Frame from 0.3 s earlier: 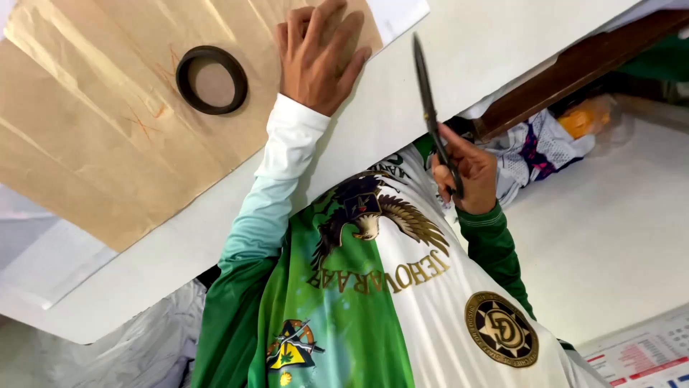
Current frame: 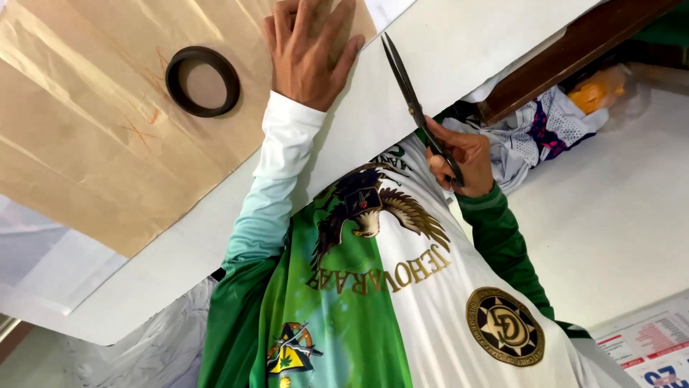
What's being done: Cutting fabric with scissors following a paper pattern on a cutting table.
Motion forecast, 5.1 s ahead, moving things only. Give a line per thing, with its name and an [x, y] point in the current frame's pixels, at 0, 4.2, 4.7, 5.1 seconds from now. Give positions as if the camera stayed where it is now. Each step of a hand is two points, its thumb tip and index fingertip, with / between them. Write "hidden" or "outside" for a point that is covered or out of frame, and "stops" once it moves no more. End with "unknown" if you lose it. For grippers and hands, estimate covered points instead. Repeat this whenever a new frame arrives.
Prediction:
black tailor scissors: [418, 113] [406, 68] [398, 51] [398, 38]
left hand: [356, 33]/[347, 5] [352, 24]/[365, 16] [366, 15]/outside [368, 16]/outside
right hand: [431, 164]/[430, 119] [389, 99]/[411, 57] [382, 89]/[406, 43] [381, 78]/[405, 32]

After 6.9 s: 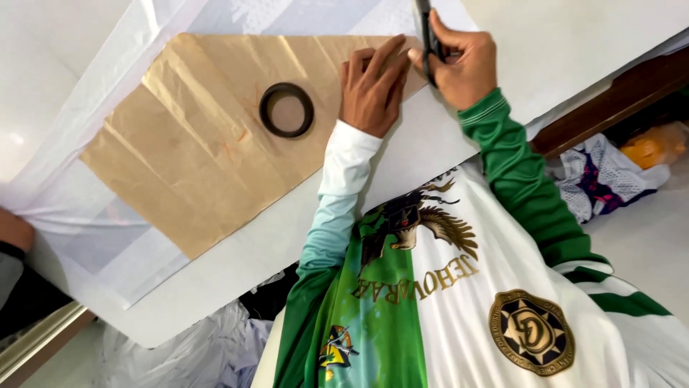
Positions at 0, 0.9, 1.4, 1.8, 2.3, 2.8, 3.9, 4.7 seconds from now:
black tailor scissors: [426, 24] [503, 17] [559, 73] [559, 73] [559, 73] [559, 73] [559, 73] outside
small triangular white fabric scrap: [458, 15] [458, 15] [458, 15] [516, 66] [517, 82] [482, 89] [496, 1] [496, 19]
left hand: [403, 69]/[409, 53] [218, 186]/[211, 183] [182, 166]/[178, 179] [183, 164]/[183, 173] [351, 119]/[343, 116] [433, 105]/[430, 88] [417, 56]/[392, 48] [420, 60]/[377, 31]
right hand: [409, 51]/[426, 14] [523, 20]/[538, 20] [467, 80]/[472, 72] [497, 74]/[498, 63] [503, 80]/[504, 74] [462, 76]/[477, 86] [439, 61]/[440, 58] [523, 24]/outside

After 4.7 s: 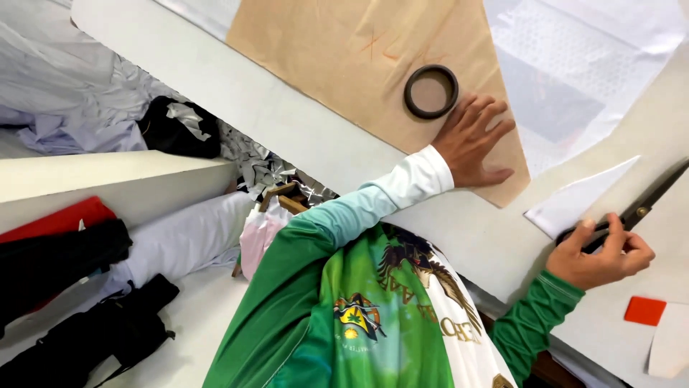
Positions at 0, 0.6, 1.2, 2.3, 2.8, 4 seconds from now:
black tailor scissors: [632, 214] [639, 237] [622, 238] [640, 244] [642, 243] [519, 246]
right hand: [593, 219]/[610, 214] [599, 244]/[618, 238] [585, 245]/[616, 238] [589, 247]/[626, 237] [594, 246]/[637, 250] [510, 285]/[523, 259]

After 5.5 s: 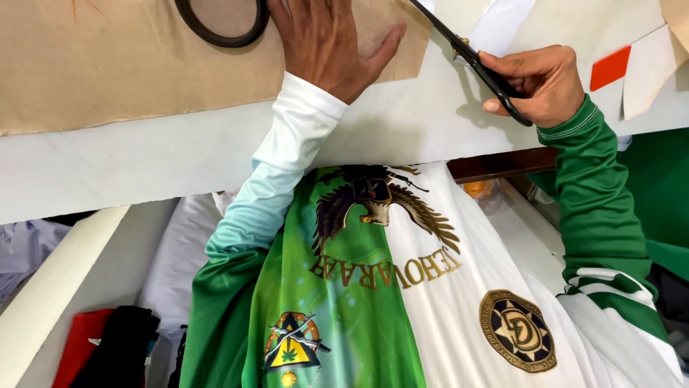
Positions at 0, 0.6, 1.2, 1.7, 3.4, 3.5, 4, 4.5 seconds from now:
black tailor scissors: [469, 54] [462, 50] [458, 42] [457, 36] [453, 26] [448, 23] outside outside
left hand: [402, 23]/outside [402, 23]/outside [410, 22]/outside [413, 22]/outside [412, 20]/outside [412, 19]/outside outside outside
right hand: [483, 108]/[482, 54] [472, 101]/[473, 47] [470, 95]/[469, 38] [464, 82]/[462, 26] [435, 47]/[465, 22] [430, 43]/[468, 19] [432, 34]/outside [444, 37]/outside

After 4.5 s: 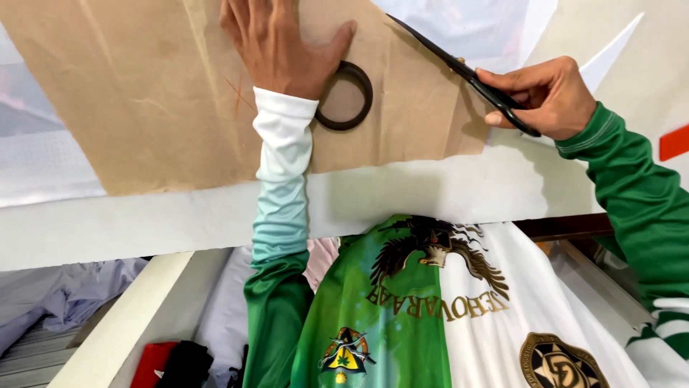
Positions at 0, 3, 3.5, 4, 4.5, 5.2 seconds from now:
black tailor scissors: [470, 75] [408, 28] [400, 25] [387, 22] [383, 21] outside
right hand: [491, 121]/[483, 75] [425, 77]/[422, 20] [414, 71]/[411, 14] [398, 65]/[395, 10] [387, 54]/[384, 7] [356, 42]/outside

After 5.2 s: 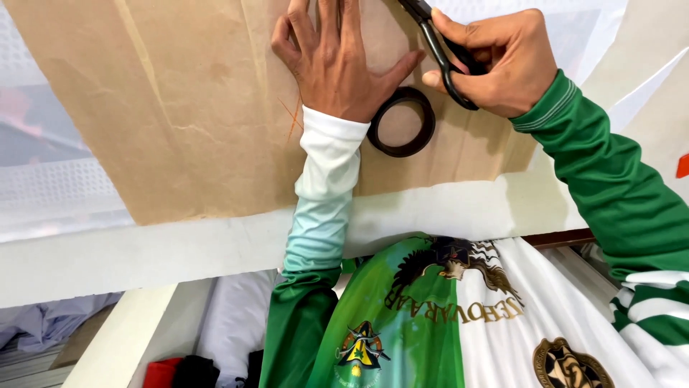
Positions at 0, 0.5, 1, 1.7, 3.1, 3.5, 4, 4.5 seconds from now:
black tailor scissors: [426, 24] [409, 8] outside outside outside outside stops
large white patterned fabric offcut: [576, 32] [576, 32] [576, 32] [576, 32] [576, 32] outside outside outside
left hand: [424, 46]/outside [423, 43]/outside [413, 33]/outside [412, 48]/outside [416, 52]/outside [418, 52]/outside [409, 60]/outside [412, 65]/outside
right hand: [425, 74]/[430, 19] [406, 57]/outside [386, 40]/outside outside outside outside outside outside

